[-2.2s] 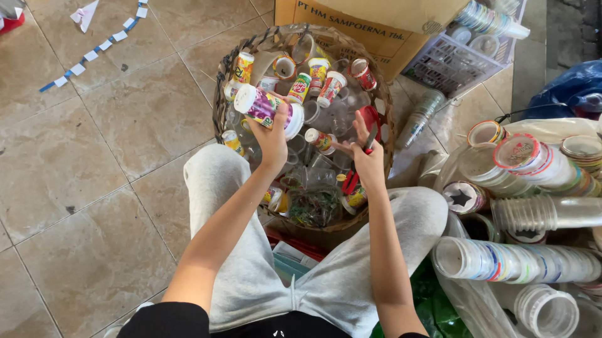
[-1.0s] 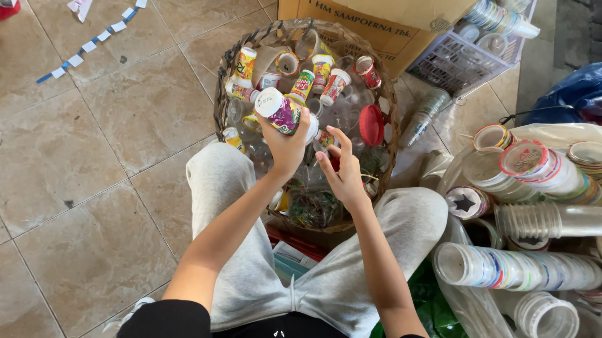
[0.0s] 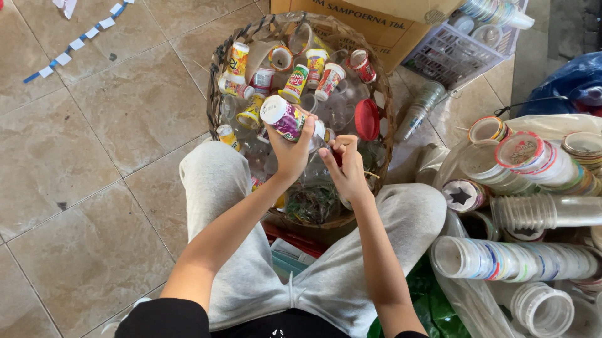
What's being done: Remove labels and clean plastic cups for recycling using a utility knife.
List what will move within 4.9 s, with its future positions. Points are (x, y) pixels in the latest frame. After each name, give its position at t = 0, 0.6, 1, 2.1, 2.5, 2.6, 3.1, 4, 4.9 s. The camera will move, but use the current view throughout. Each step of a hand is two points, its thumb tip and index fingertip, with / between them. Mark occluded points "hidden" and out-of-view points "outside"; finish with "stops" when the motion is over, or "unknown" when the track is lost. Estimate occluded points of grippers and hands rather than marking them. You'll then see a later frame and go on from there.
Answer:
left hand: (316, 121)/(277, 101) (321, 128)/(297, 106) (317, 126)/(302, 105) (296, 106)/(292, 86) (301, 112)/(272, 103) (302, 111)/(270, 100) (304, 115)/(274, 102) (303, 113)/(280, 93) (313, 119)/(291, 103)
right hand: (323, 150)/(335, 149) (328, 147)/(337, 150) (328, 149)/(335, 153) (320, 149)/(331, 137) (314, 150)/(321, 137) (315, 148)/(324, 142) (319, 151)/(327, 151) (324, 148)/(328, 128) (325, 148)/(323, 129)

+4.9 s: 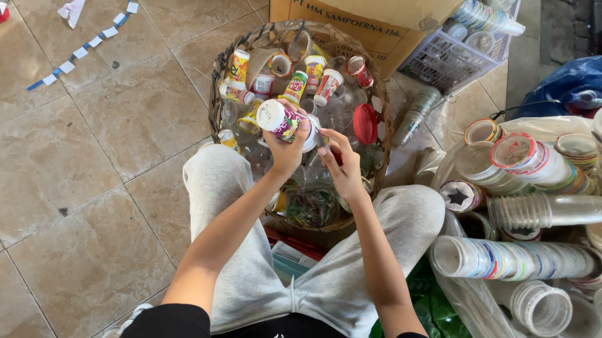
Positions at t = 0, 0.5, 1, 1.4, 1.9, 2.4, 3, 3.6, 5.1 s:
red utility knife: (337, 156) (335, 156) (344, 158) (348, 170) (339, 164) (335, 159) (341, 159) (341, 159) (334, 159)
left hand: (310, 119)/(288, 104) (308, 116)/(288, 100) (310, 122)/(289, 103) (299, 121)/(285, 100) (308, 128)/(291, 106) (302, 122)/(285, 103) (312, 133)/(300, 113) (310, 125)/(283, 94) (306, 122)/(288, 105)
right hand: (322, 148)/(320, 129) (321, 147)/(317, 136) (339, 142)/(333, 132) (347, 145)/(340, 127) (322, 155)/(316, 134) (320, 153)/(326, 129) (327, 151)/(329, 129) (327, 151)/(329, 133) (320, 147)/(324, 134)

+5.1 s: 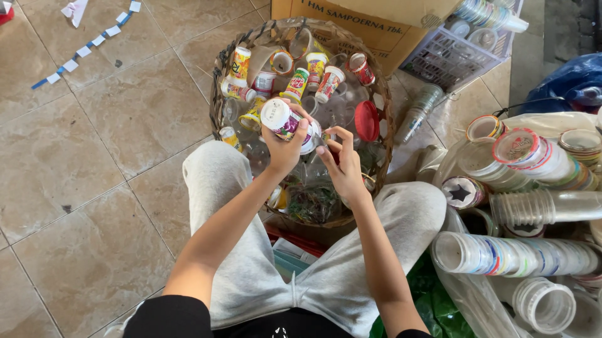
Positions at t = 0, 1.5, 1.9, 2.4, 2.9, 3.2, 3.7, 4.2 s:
purple-labeled white plastic cup: (290, 125) (293, 124) (278, 115) (285, 120) (283, 119) (287, 118) (296, 125) (290, 121)
left hand: (307, 119)/(289, 102) (312, 125)/(293, 104) (274, 113)/(249, 103) (304, 116)/(267, 102) (299, 115)/(267, 96) (302, 116)/(281, 93) (312, 127)/(297, 101) (313, 129)/(294, 97)
right hand: (321, 145)/(325, 131) (324, 145)/(327, 128) (308, 151)/(314, 143) (311, 147)/(320, 150) (317, 146)/(323, 153) (320, 146)/(326, 152) (329, 146)/(334, 151) (327, 151)/(332, 154)

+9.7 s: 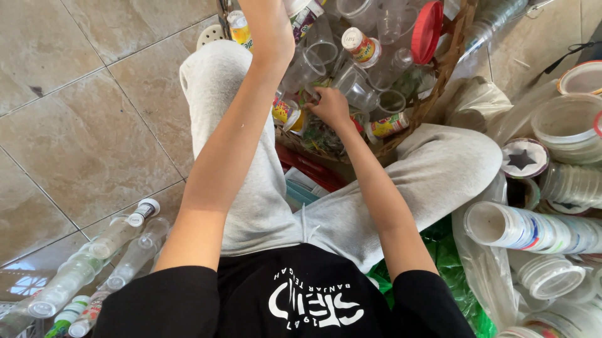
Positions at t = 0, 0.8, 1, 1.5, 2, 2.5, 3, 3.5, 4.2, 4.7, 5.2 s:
purple-labeled white plastic cup: hidden hidden hidden hidden outside outside outside outside (348, 16) (359, 11) (362, 7)
red utility knife: (354, 122) hidden hidden hidden hidden (396, 123) (397, 86) (403, 78) (400, 97) (407, 97) (415, 97)
right hand: (306, 105)/(314, 97) (317, 108)/(313, 101) (317, 109)/(317, 112) (324, 103)/(331, 108) (345, 103)/(348, 105) (352, 108)/(355, 110) (381, 70)/(387, 62) (386, 61)/(386, 45) (383, 70)/(377, 63) (388, 70)/(383, 60) (395, 70)/(387, 65)

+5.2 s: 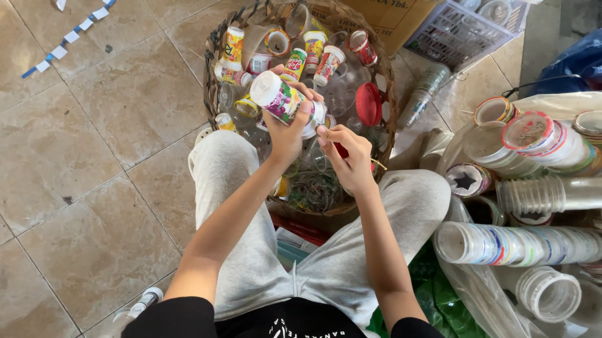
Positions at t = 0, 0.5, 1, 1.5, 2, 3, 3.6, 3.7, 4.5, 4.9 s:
purple-labeled white plastic cup: (286, 102) (289, 106) (289, 101) (289, 105) (287, 90) (280, 95) (266, 92) (251, 82) (250, 78) (278, 81)
red utility knife: (340, 149) (346, 150) (337, 145) (338, 142) (335, 142) (329, 151) (362, 143) (348, 147) (364, 181) (333, 137)
left hand: (310, 103)/(285, 73) (312, 111)/(302, 90) (304, 105)/(299, 81) (306, 110)/(295, 80) (296, 96)/(287, 74) (288, 91)/(281, 80) (271, 84)/(263, 75) (262, 82)/(245, 58) (250, 78)/(254, 67) (272, 72)/(290, 73)
right hand: (321, 134)/(314, 132) (328, 142)/(329, 125) (320, 136)/(327, 114) (323, 132)/(329, 104) (319, 133)/(324, 111) (310, 138)/(302, 130) (344, 131)/(334, 120) (329, 149)/(319, 135) (320, 177)/(333, 189) (316, 132)/(319, 116)

